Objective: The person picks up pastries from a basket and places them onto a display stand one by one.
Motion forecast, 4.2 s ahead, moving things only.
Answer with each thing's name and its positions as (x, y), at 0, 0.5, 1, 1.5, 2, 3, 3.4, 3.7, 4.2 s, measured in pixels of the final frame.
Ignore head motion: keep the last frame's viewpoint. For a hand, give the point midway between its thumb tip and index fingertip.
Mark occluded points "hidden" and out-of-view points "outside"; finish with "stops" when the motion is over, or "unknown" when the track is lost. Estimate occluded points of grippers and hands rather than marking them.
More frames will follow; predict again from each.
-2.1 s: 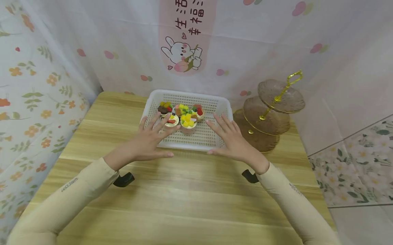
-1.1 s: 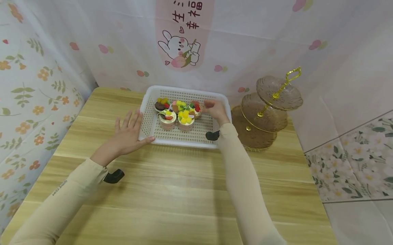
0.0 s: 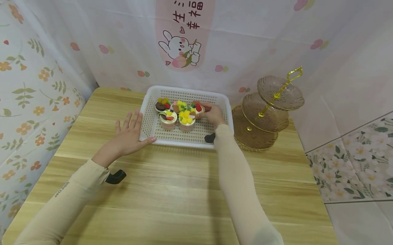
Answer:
cream cupcake with strawberry and mixed fruit: (197, 109) (197, 106) (199, 84) (219, 76) (282, 81) (287, 95) stops
right hand: (199, 109) (201, 105) (204, 84) (225, 75) (287, 81) (293, 95) (293, 94) stops

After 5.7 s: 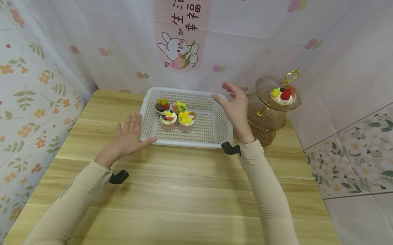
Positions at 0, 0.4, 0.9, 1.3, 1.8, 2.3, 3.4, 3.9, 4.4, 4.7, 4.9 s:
pink cup cake with yellow mango cubes: (186, 120) (186, 120) (186, 120) (186, 120) (187, 120) (186, 120) (186, 118) (191, 107) (202, 98) (214, 100) (231, 103)
right hand: (221, 88) (199, 94) (191, 103) (192, 114) (192, 118) (191, 118) (191, 116) (195, 106) (206, 99) (218, 101) (233, 105)

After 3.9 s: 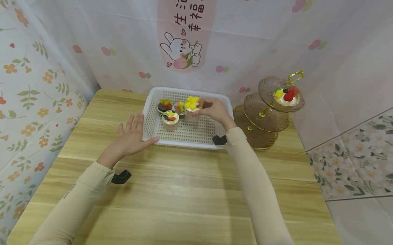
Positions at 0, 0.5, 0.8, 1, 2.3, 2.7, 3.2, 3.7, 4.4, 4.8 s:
pink cup cake with yellow mango cubes: (193, 108) (204, 98) (216, 100) (234, 104) (260, 117) (261, 116) stops
right hand: (198, 107) (208, 99) (221, 101) (236, 106) (264, 119) (265, 119) (265, 118) (266, 116) (262, 117) (262, 117)

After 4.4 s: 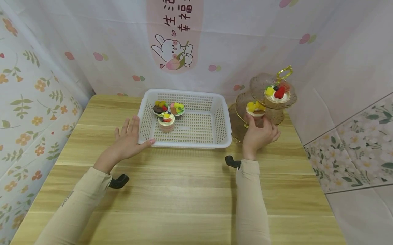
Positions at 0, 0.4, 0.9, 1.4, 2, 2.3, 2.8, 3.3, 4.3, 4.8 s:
pink cup cake with fruit and chocolate leaf: (166, 122) (166, 122) (166, 122) (166, 122) (166, 122) (165, 122) (166, 121) (165, 121) (164, 119) (170, 106)
right hand: (257, 113) (256, 114) (258, 115) (230, 104) (172, 105) (171, 115) (170, 120) (170, 120) (169, 116) (174, 104)

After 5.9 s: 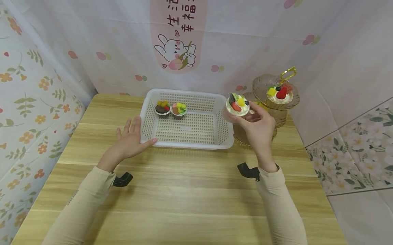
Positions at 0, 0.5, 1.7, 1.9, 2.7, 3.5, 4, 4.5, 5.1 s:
pink cup cake with fruit and chocolate leaf: (236, 108) (270, 122) (291, 129) (291, 126) (283, 121) (282, 117) (280, 117) (277, 118) (275, 118)
right hand: (242, 108) (277, 123) (298, 131) (298, 128) (289, 120) (287, 114) (286, 115) (285, 116) (283, 119)

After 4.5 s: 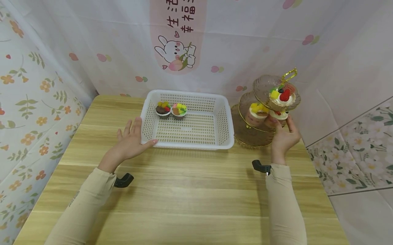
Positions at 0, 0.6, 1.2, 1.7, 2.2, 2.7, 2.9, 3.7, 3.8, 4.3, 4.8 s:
small cupcake with pink, yellow and green toppings: (179, 111) (179, 111) (179, 111) (179, 111) (179, 111) (179, 111) (179, 110) (179, 110) (179, 110) (182, 103) (191, 97)
right hand: (285, 115) (284, 118) (288, 116) (233, 96) (197, 89) (184, 104) (184, 107) (183, 110) (182, 110) (185, 104) (195, 97)

